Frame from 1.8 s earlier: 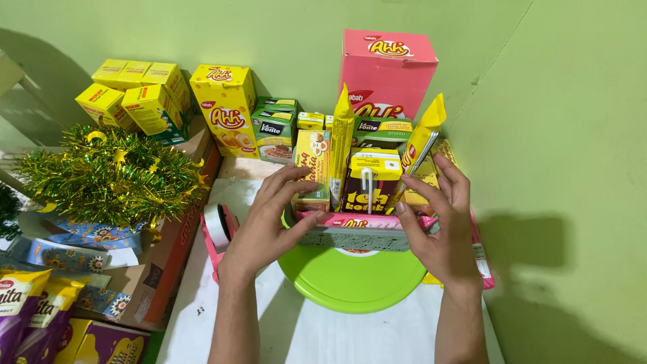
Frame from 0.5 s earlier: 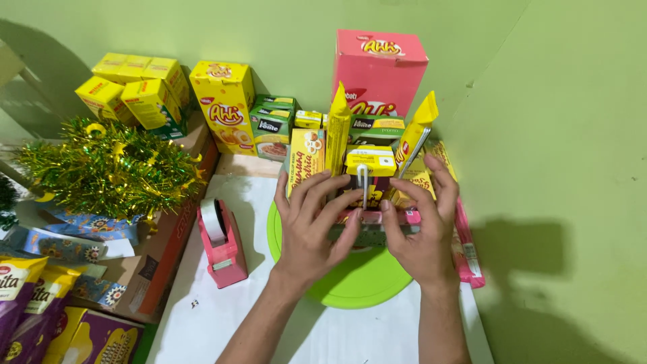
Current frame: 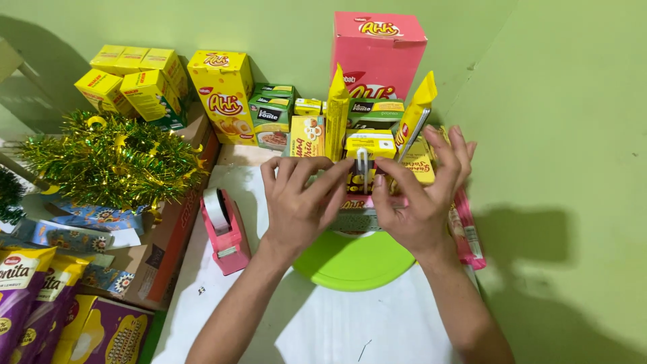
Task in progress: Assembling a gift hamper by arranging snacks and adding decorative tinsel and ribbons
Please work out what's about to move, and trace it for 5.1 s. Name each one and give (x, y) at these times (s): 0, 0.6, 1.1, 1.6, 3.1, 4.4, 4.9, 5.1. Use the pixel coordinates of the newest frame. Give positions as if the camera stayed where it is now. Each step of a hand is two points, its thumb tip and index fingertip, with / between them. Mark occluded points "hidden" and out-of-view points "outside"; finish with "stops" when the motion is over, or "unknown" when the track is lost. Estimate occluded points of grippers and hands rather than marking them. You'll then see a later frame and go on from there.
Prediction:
green and gold tinsel garland: (111, 162) (111, 162) (111, 162) (111, 162) (111, 162) (111, 162) (93, 163) (93, 159)
left hand: (339, 174)/(353, 163) (354, 155)/(360, 141) (352, 157)/(361, 145) (355, 152)/(363, 143) (312, 158)/(319, 148) (130, 155)/(110, 129) (152, 186)/(150, 164) (142, 149)/(152, 131)
right hand: (382, 178)/(381, 165) (373, 168)/(365, 145) (376, 169)/(364, 144) (377, 183)/(386, 187) (305, 201)/(305, 205) (199, 191)/(182, 147) (173, 172)/(169, 153) (174, 173)/(163, 141)

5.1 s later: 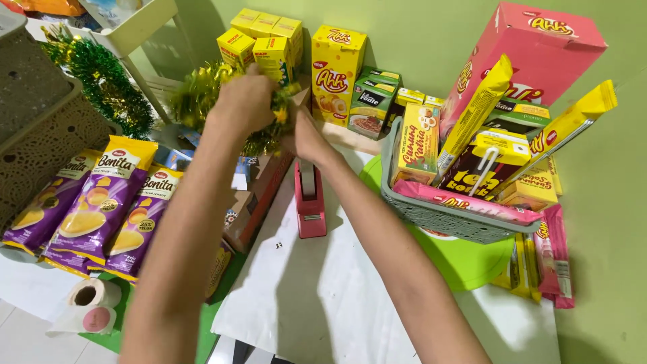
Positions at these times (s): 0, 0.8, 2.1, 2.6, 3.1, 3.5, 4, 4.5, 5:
green and gold tinsel garland: (227, 106) (285, 76) (303, 52) (281, 61) (316, 72) (317, 73) (326, 61) (292, 69) (289, 51)
left hand: (264, 106)/(275, 92) (267, 110)/(226, 30) (332, 68)/(325, 17) outside (276, 113)/(270, 78) (238, 97)/(234, 82) unknown
right hand: (284, 134)/(282, 103) (339, 33)/(345, 36) unknown

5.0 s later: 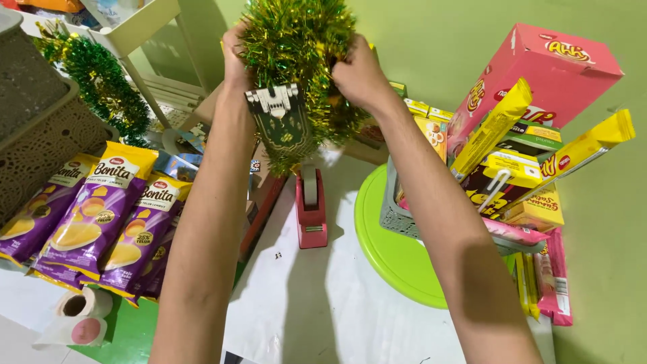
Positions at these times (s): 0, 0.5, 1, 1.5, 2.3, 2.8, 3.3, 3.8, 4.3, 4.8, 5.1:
green and gold tinsel garland: (298, 61) (312, 67) (307, 57) (288, 61) (266, 83) (249, 101) (266, 109) (262, 104) stops
dark green envelope with mosque design: (282, 123) (294, 136) (310, 121) (307, 119) (346, 121) (360, 127) (363, 126) (368, 124) (395, 150) (402, 149) (407, 150)
left hand: (246, 20)/(252, 29) (244, 21)/(254, 26) (247, 12)/(251, 20) (243, 30)/(253, 22) (155, 1)/(173, 9) (156, 4)/(156, 13) (248, 72)/(190, 29) (328, 50)/(313, 52) (362, 123)/(389, 137) (408, 164)/(406, 149) (414, 169)/(407, 154)
right hand: (338, 73)/(333, 59) (342, 66)/(356, 40) (330, 66)/(360, 50) (294, 119)/(328, 84) (332, 111)/(346, 80) (351, 115)/(365, 83) (367, 114)/(375, 83) (370, 118)/(394, 82) (394, 181)/(394, 199) (451, 196)/(452, 198) (424, 180)/(431, 171)

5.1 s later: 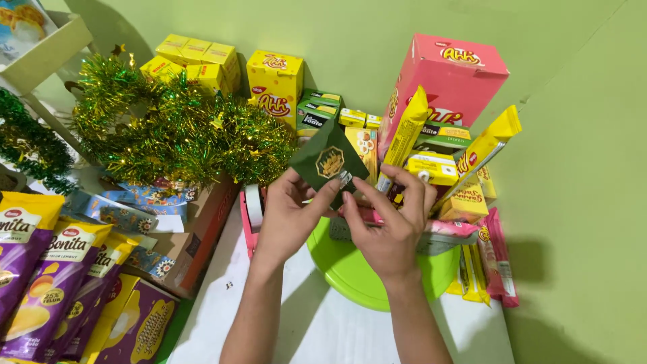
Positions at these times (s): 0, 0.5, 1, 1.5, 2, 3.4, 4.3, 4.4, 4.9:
dark green envelope with mosque design: (330, 165) (347, 179) (353, 183) (351, 181) (361, 194) (362, 205) (393, 234) stops
left hand: (339, 183)/(333, 168) (348, 201)/(347, 194) (351, 203)/(354, 206) (355, 204)/(356, 198) (371, 216)/(368, 195) (349, 220)/(352, 190) (390, 234)/(401, 204) (396, 240)/(409, 200) (387, 217)/(403, 199)
right hand: (350, 192)/(353, 183) (368, 200)/(376, 190) (375, 207)/(381, 193) (374, 210)/(377, 198) (379, 213)/(379, 209) (394, 222)/(409, 190) (430, 216)/(440, 202) (427, 214)/(433, 199) (411, 212)/(413, 206)

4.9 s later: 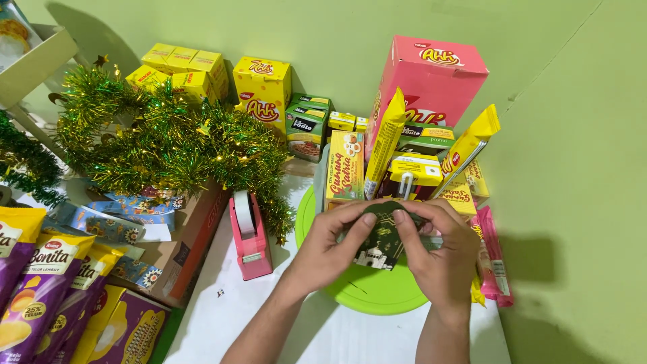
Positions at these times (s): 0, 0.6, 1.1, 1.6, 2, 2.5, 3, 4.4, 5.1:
dark green envelope with mosque design: (384, 235) (387, 220) (380, 206) (389, 244) (392, 188) (376, 198) (363, 233) (342, 236) (401, 182)
left hand: (373, 219)/(389, 201) (365, 220)/(370, 190) (355, 205)/(355, 183) (354, 226)/(358, 231) (366, 216)/(362, 195) (360, 216)/(368, 211) (325, 195)/(335, 209) (303, 198)/(338, 184) (367, 224)/(345, 169)
right hand: (398, 213)/(400, 207) (418, 203)/(420, 192) (404, 210)/(404, 203) (428, 222)/(406, 243) (388, 218)/(408, 215) (410, 215)/(420, 205) (392, 237)/(396, 251) (368, 246)/(367, 240) (403, 216)/(414, 223)

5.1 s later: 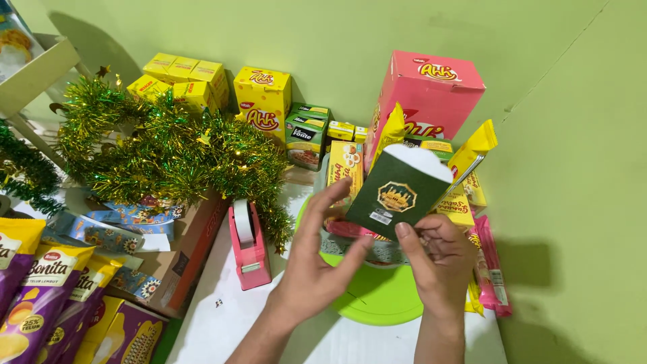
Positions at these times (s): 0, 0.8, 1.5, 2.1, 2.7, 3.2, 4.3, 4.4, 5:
dark green envelope with mosque design: (398, 193) (386, 214) (403, 209) (389, 204) (387, 208) (392, 212) (392, 241) (390, 237) (392, 222)
left hand: (365, 237)/(343, 182) (379, 250)/(365, 193) (387, 251)/(369, 191) (370, 230)/(361, 189) (368, 236)/(362, 199) (372, 238)/(372, 206) (376, 246)/(381, 234) (374, 243)/(379, 237) (375, 245)/(368, 203)
right hand: (400, 227)/(411, 234) (392, 238)/(390, 241) (412, 233)/(423, 252) (392, 231)/(399, 241) (386, 240)/(391, 240) (390, 242)/(394, 235) (404, 259)/(413, 226) (402, 243)/(424, 228) (402, 234)/(419, 219)

